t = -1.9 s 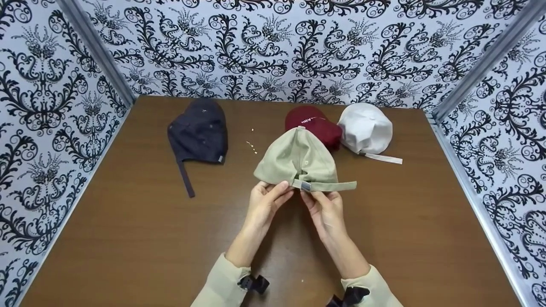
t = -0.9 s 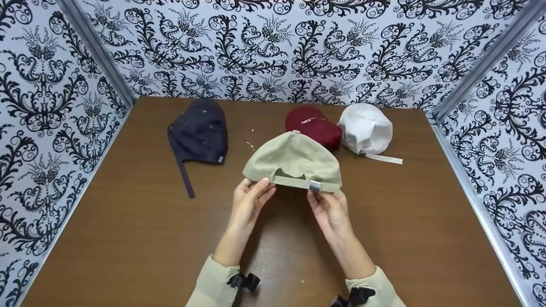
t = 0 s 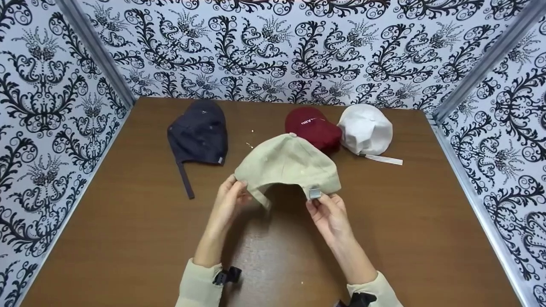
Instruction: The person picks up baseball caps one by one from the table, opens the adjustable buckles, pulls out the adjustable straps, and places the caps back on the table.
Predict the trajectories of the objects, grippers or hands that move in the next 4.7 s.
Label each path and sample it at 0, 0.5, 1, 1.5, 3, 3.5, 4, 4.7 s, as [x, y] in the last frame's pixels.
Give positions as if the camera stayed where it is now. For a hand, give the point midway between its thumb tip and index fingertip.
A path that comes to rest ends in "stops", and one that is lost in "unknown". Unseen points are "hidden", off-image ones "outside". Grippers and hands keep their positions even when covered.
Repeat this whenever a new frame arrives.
khaki baseball cap: [288, 163] [284, 190] [283, 192] [272, 180] [255, 125] stops
dark red baseball cap: [313, 130] [313, 130] [313, 130] [313, 130] [313, 130] [307, 135] [304, 154] [306, 167]
left hand: [251, 184] [268, 189] [274, 175] [262, 159] [257, 131] [265, 156] [281, 184] [296, 188]
right hand: [319, 196] [310, 201] [307, 206] [305, 202] [327, 144] [324, 139] [319, 140] [320, 145]

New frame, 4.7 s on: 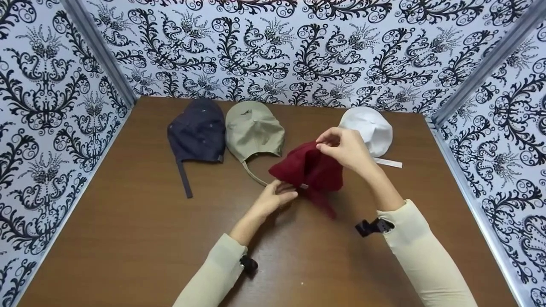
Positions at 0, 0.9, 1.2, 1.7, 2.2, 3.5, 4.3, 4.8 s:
dark red baseball cap: [309, 167] [304, 161] [302, 156] [302, 153] [303, 154] [299, 156] [301, 159] [303, 159]
left hand: [296, 189] [293, 184] [291, 178] [294, 174] [295, 176] [298, 186] [300, 194] [295, 188]
right hand: [321, 146] [325, 137] [345, 161] [316, 200] [313, 185] stops

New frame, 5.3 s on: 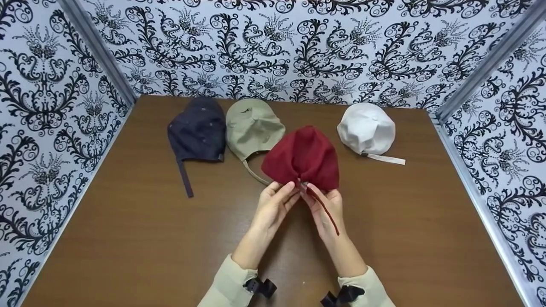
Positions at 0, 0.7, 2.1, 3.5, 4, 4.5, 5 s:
dark red baseball cap: [303, 158] [301, 158] [298, 157] [312, 180] [323, 183] [317, 163] [312, 141]
left hand: [294, 185] [284, 178] [270, 183] [315, 156] [327, 165] [324, 153] [315, 139]
right hand: [313, 184] [317, 186] [336, 186] [341, 203] [362, 207] [363, 204] [368, 202]

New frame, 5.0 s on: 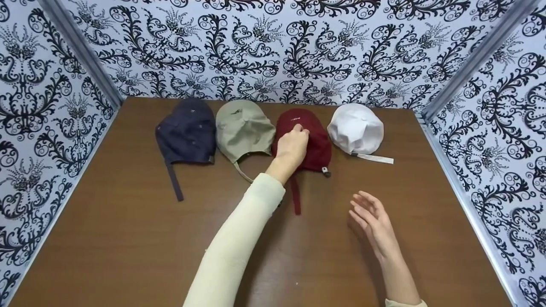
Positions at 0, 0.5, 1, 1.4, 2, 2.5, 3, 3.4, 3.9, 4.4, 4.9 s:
white baseball cap: [356, 129] [356, 129] [356, 129] [352, 129] [353, 131] [356, 145] [357, 155] [347, 164] [328, 173] [304, 182] [300, 176]
left hand: [306, 140] [310, 159] [306, 199] [304, 218] [305, 226] [305, 229] [307, 232] [311, 229] [311, 205] [303, 209] [298, 200]
right hand: [359, 201] [373, 148] [369, 121] [366, 124] [367, 133] [369, 130] [377, 131] [366, 137] [346, 144] [322, 151] [329, 150]

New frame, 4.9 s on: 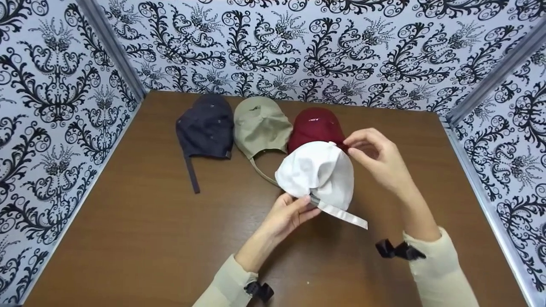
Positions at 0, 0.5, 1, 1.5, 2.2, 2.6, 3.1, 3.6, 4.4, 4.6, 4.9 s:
left hand: [313, 199] [315, 187] [316, 185] [314, 187] [312, 200] [312, 199] [307, 202] [304, 199] [309, 202] [305, 196] [302, 197]
right hand: [349, 150] [352, 223] [318, 225] [327, 201] [322, 200] [319, 202] [317, 207] [317, 202] [326, 202] stops

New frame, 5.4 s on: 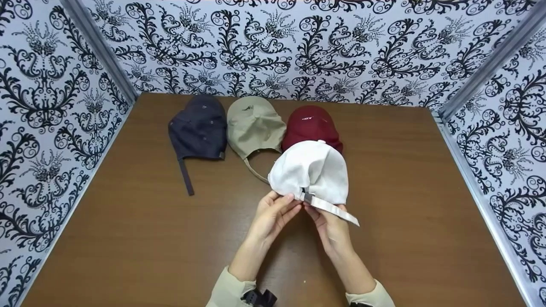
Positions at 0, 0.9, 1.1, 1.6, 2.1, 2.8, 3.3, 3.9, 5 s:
white baseball cap: [310, 171] [304, 169] [304, 169] [303, 170] [302, 171] [299, 173] [298, 174] [296, 175] [300, 193]
left hand: [294, 197] [274, 190] [270, 188] [263, 187] [260, 185] [256, 184] [256, 184] [254, 184] [267, 187]
right hand: [318, 201] [331, 197] [334, 198] [337, 198] [336, 202] [333, 204] [331, 206] [332, 207] [334, 187]

